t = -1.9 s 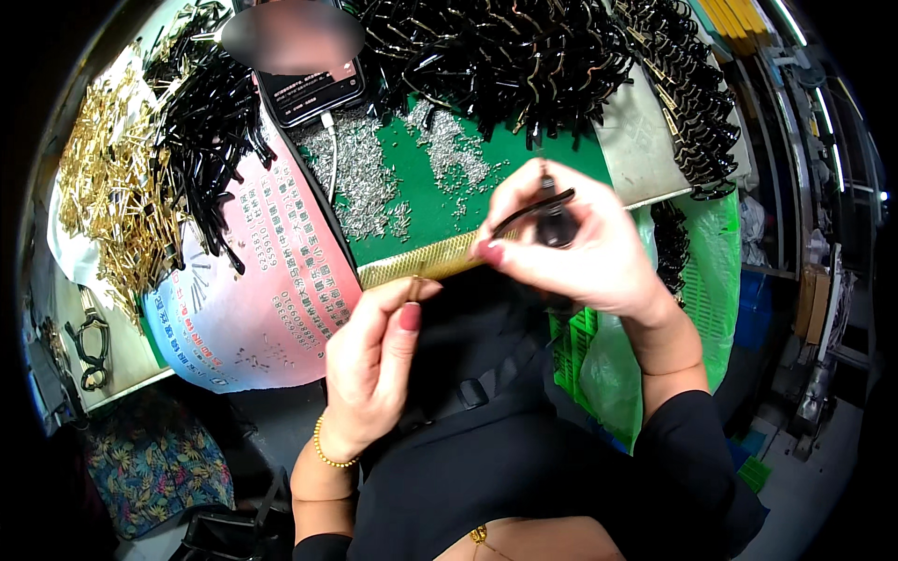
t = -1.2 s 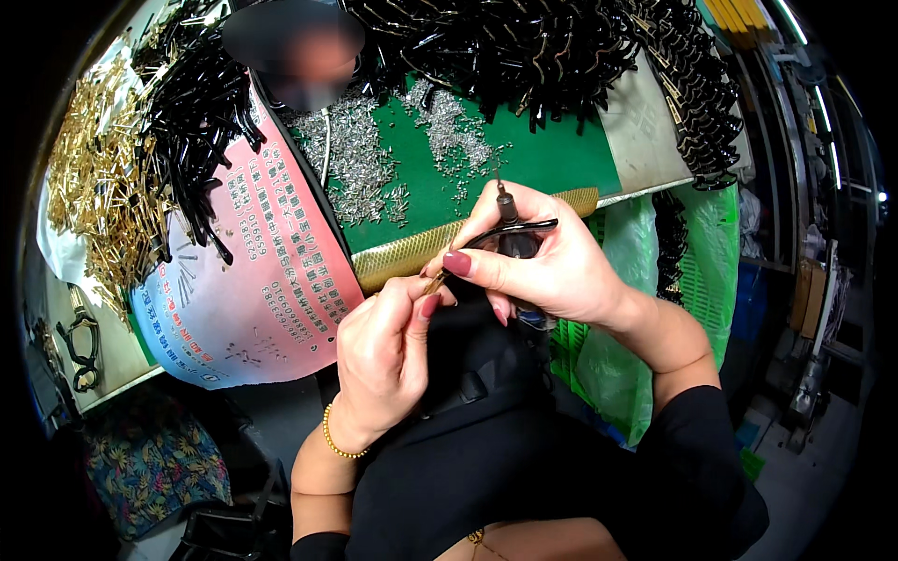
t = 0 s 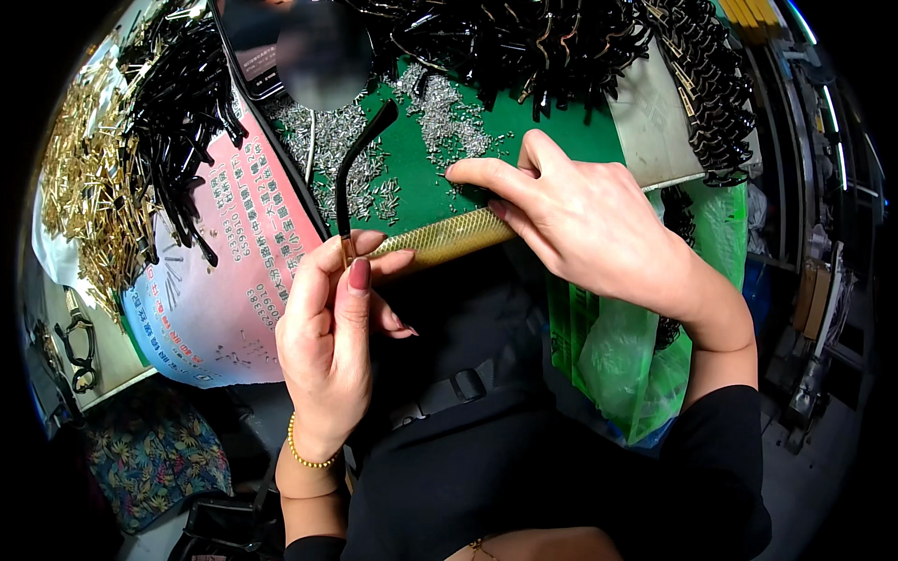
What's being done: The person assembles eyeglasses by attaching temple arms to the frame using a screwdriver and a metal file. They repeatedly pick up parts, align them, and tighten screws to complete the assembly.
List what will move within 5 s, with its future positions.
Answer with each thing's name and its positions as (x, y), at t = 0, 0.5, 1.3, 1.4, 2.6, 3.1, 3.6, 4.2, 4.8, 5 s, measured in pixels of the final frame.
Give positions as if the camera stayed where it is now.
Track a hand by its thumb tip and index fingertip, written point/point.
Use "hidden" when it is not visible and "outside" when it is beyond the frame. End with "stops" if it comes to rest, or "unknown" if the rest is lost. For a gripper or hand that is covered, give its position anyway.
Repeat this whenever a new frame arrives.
electric screwdriver: hidden (539, 288) (209, 166) (226, 170) (518, 267) (517, 289) (513, 317) (518, 306) (523, 294) (507, 303)
black temple arm: (348, 157) (376, 149) (114, 291) (111, 317) hidden (395, 372) (352, 332) (301, 278) (292, 271) (306, 278)
black temple arm: hidden hidden hidden hidden hidden (429, 306) (462, 327) (311, 151) (312, 158) (322, 157)
gold hinge piece: (348, 251) (357, 230) (166, 308) (161, 323) hidden hidden hidden hidden hidden hidden
gold hinge piece: hidden hidden hidden hidden (154, 296) (397, 305) (431, 334) (332, 237) stops
left hand: (351, 264)/(367, 235) (364, 249)/(370, 221) (174, 310)/(161, 283) (163, 315)/(155, 302) (187, 298)/(153, 283) (367, 330)/(389, 290) (384, 352)/(406, 318) (343, 256)/(344, 213) (324, 261)/(340, 230) (332, 265)/(340, 227)
right hand: (510, 207)/(467, 171) (446, 258)/(412, 219) (240, 180)/(236, 145) (207, 140)/(194, 112) (450, 304)/(430, 281) (450, 323)/(424, 298) (471, 349)/(477, 282) (510, 218)/(468, 184) (434, 258)/(387, 216) (403, 264)/(375, 231)

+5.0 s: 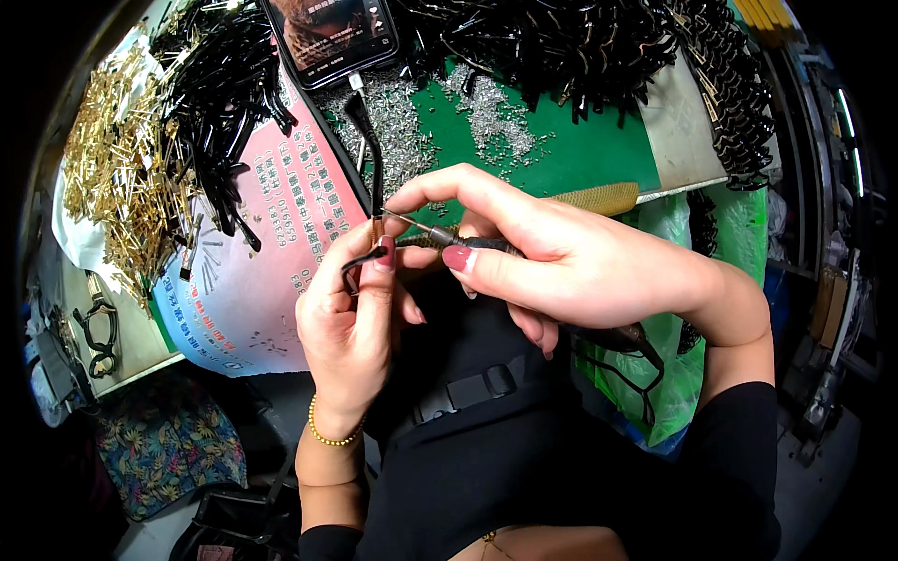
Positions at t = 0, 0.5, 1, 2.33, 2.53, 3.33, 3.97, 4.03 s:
electric screwdriver: (554, 292) (468, 244) outside hidden hidden (463, 229) hidden hidden
black temple arm: (354, 265) (422, 302) (262, 317) (280, 282) (209, 318) (311, 190) (344, 190) (360, 193)
black temple arm: (373, 147) (407, 179) (207, 204) (258, 162) (141, 220) (238, 182) (279, 197) hidden
black eyeglass frame: hidden hidden hidden (355, 267) (349, 271) (378, 335) stops
gold hinge piece: (377, 231) hidden hidden (272, 213) (234, 241) (318, 217) hidden hidden
left hand: (381, 253)/(388, 216) (381, 248)/(381, 212) (277, 253)/(286, 225) (283, 223)/(296, 203) (238, 240)/(248, 210) (318, 227)/(326, 208) (328, 234)/(334, 218) (327, 233)/(328, 216)
right hand: (459, 251)/(426, 221) (476, 273)/(455, 195) outside (523, 231)/(459, 199) (517, 227)/(456, 195) (484, 257)/(386, 245) (474, 256)/(388, 242) (472, 255)/(386, 242)

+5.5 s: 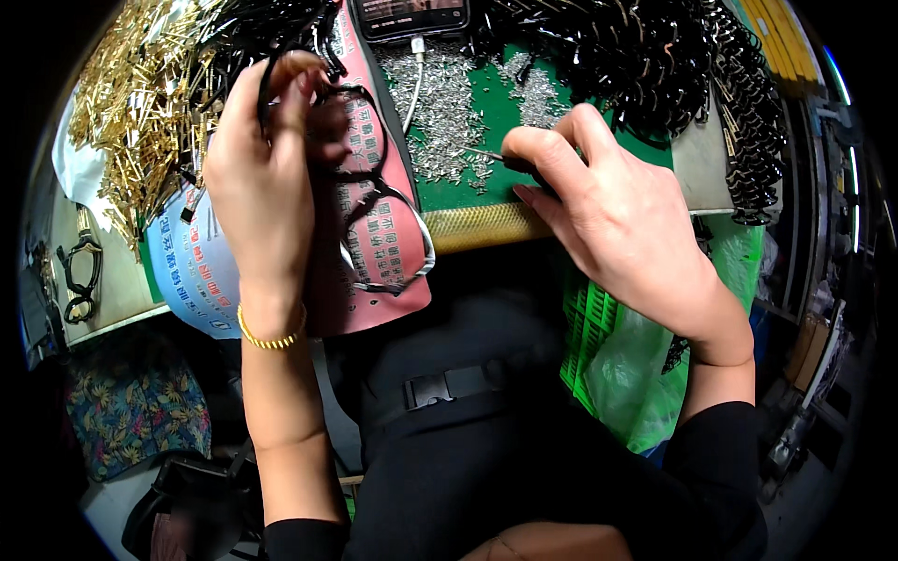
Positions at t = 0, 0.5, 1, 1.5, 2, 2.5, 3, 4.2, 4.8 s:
electric screwdriver: (525, 168) (565, 189) (606, 213) (644, 238) (630, 226) (611, 219) (589, 216) (663, 185) (663, 206)
black temple arm: (267, 87) (161, 232) (199, 292) (245, 347) (295, 395) (290, 396) (280, 373) hidden hidden
black temple arm: hidden (198, 45) (198, 45) (190, 25) (169, 34) (155, 55) (178, 73) hidden hidden
black eyeglass frame: (373, 182) (359, 187) (359, 187) (343, 149) (342, 150) (341, 151) (342, 156) hidden hidden
gold hinge piece: hidden (228, 248) (369, 368) (332, 283) (348, 286) (345, 292) (337, 292) hidden hidden
gold hinge piece: hidden (301, 69) (301, 69) (283, 36) (284, 36) (281, 37) hidden hidden hidden
left hand: (303, 93)/(307, 56) (157, 248)/(178, 182) (370, 324)/(348, 340) (349, 270)/(329, 269) (355, 267)/(344, 274) (357, 277)/(346, 265) (347, 257)/(337, 249) (344, 411)/(351, 412) (365, 407)/(369, 405)
right hand: (538, 193)/(515, 153) (543, 216)/(500, 178) (549, 215)/(495, 166) (483, 258)/(392, 230) (473, 265)/(393, 242) (471, 267)/(396, 245) (437, 263)/(415, 217) (638, 169)/(647, 169) (634, 177)/(644, 179)

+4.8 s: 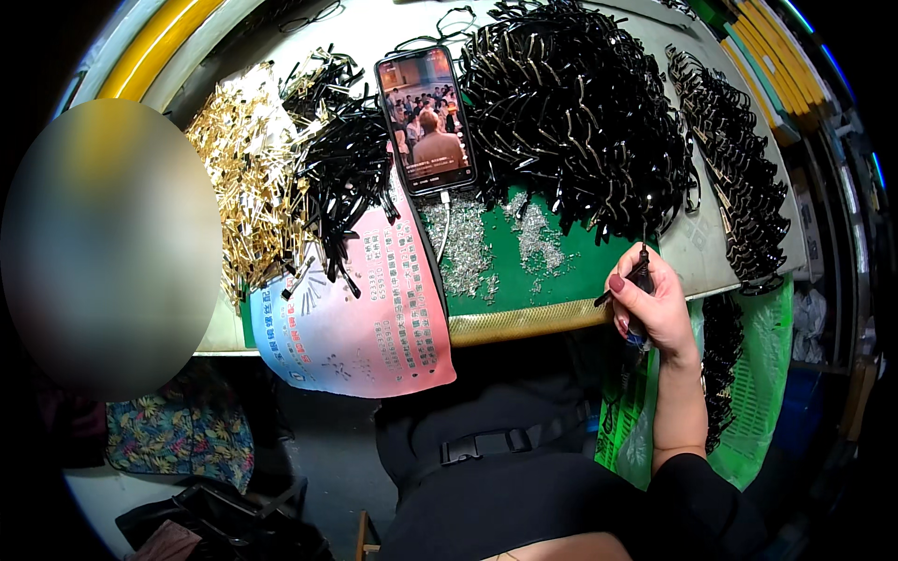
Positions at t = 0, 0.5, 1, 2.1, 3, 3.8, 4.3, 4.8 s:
electric screwdriver: (638, 297) (663, 282) (642, 296) (581, 369) hidden hidden (559, 371) (413, 301)
black temple arm: (609, 295) (630, 281) (602, 302) (522, 357) (482, 241) (467, 247) (489, 245) (278, 280)
gold hinge piece: hidden hidden hidden (488, 365) (488, 304) (449, 304) (462, 300) (295, 301)
left hand: (405, 481)/(409, 481) (341, 481)/(339, 483) (293, 290)/(290, 287) (476, 382)/(500, 354) (493, 310)/(505, 308) (453, 312)/(468, 307) (463, 315)/(467, 296) (306, 305)/(296, 275)
right hand: (609, 279)/(623, 278) (631, 270)/(643, 272) (604, 292)/(608, 296) (544, 370)/(537, 356) (582, 315)/(554, 286) (544, 321)/(513, 282) (510, 330)/(484, 294) (416, 327)/(419, 293)

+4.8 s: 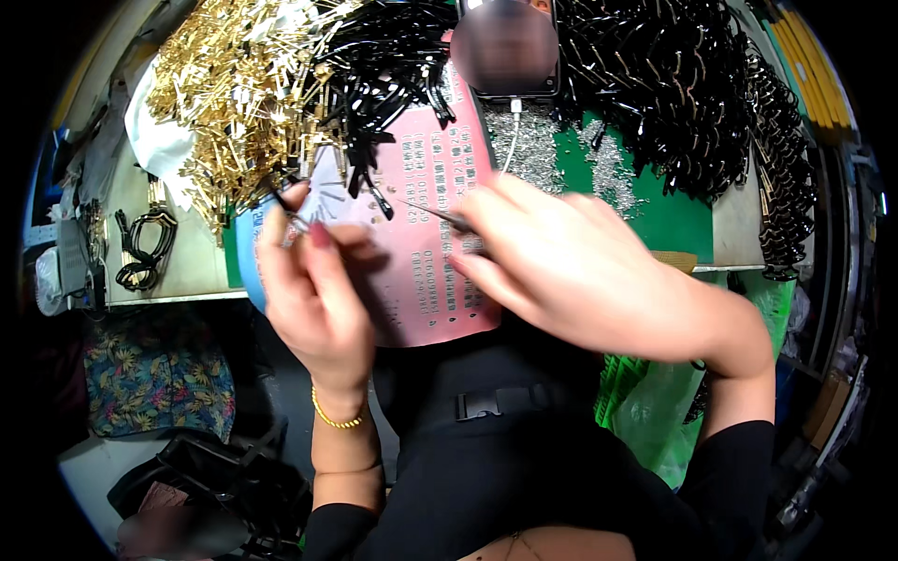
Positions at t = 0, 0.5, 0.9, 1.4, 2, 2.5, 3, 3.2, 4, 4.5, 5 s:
electric screwdriver: (470, 229) (392, 180) (385, 172) (651, 307) (613, 346) (637, 257) (641, 243) (642, 250) (648, 292) (651, 321) (647, 343)
black temple arm: (278, 196) (346, 259) (411, 313) (488, 373) (517, 427) (500, 370) (454, 335) (524, 294) (463, 298) (508, 311) (532, 343)
black temple arm: hidden hidden hidden (598, 298) hidden hidden (476, 167) (546, 155) (518, 159) (539, 171) (536, 199)
gold hinge piece: hidden hidden hidden (548, 298) (552, 334) (498, 290) (499, 252) (548, 231) (508, 236) (517, 236) hidden
left hand: (317, 230)/(303, 189) (193, 152)/(189, 149) (221, 86)/(212, 84) (516, 297)/(527, 284) (499, 343)/(536, 314) (485, 299)/(494, 288) (502, 262)/(506, 232) (549, 246)/(550, 206) (514, 249)/(519, 232) (521, 258)/(522, 224) (501, 256)/(520, 224)
right hand: (473, 263)/(479, 218) (436, 202)/(429, 180) (431, 201)/(431, 179) (607, 324)/(581, 290) (593, 352)/(576, 329) (611, 276)/(615, 208) (648, 268)/(643, 226) (640, 261)/(621, 222) (635, 253)/(606, 213) (598, 273)/(563, 233) (596, 295)/(565, 245)

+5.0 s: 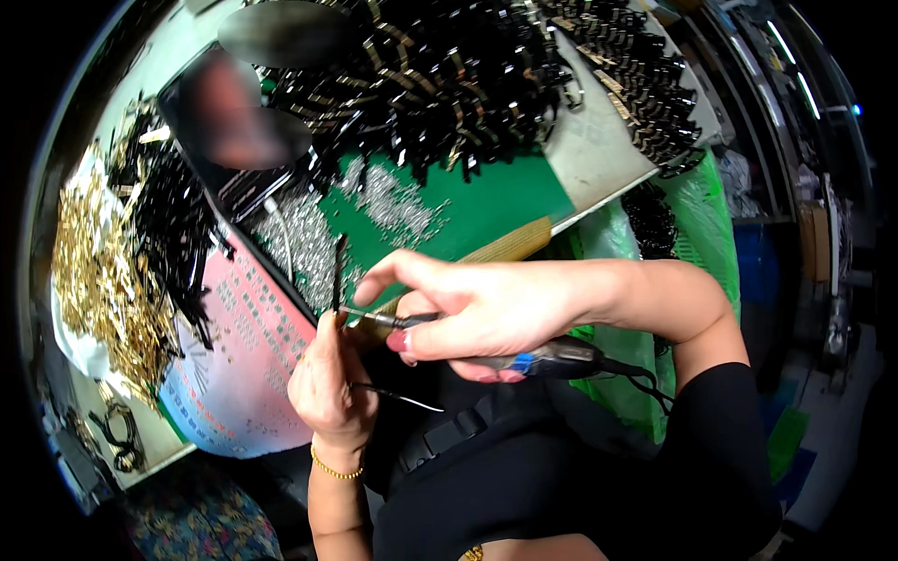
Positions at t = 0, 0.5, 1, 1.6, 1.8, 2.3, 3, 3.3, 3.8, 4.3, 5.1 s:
electric screwdriver: (505, 353) (565, 21) (444, 304) hidden hidden hidden hidden hidden hidden hidden hidden
black temple arm: (400, 397) (226, 416) (225, 495) (265, 420) (245, 447) (172, 345) (240, 341) (284, 340) (251, 340) (298, 365) (269, 329)
black temple arm: (340, 269) (176, 326) (149, 450) (214, 276) (164, 356) (135, 327) (196, 315) (234, 308) (194, 322) (231, 351) (215, 298)
black eyeglass frame: hidden hidden (381, 357) (302, 357) (299, 357) (297, 355) (343, 405) stops
gold hinge piece: hidden hidden hidden (249, 327) (231, 354) (196, 305) (269, 322) (290, 323) (272, 323) (291, 329) (279, 319)
left hand: (339, 334)/(329, 304) (237, 358)/(233, 330) (216, 414)/(199, 380) (253, 339)/(255, 310) (236, 362)/(235, 334) (201, 314)/(200, 292) (272, 334)/(275, 327) (283, 344)/(283, 320) (281, 335)/(275, 322) (282, 360)/(284, 330) (280, 335)/(281, 328)
right hand: (404, 346)/(378, 301) (551, 25)/(549, 3) (410, 288)/(379, 271) (445, 291)/(400, 271) (451, 284)/(396, 265) (450, 284)/(376, 268) (407, 335)/(329, 334) (408, 337)/(336, 332) (402, 336)/(342, 332) (400, 337)/(332, 339) (383, 325)/(311, 325)

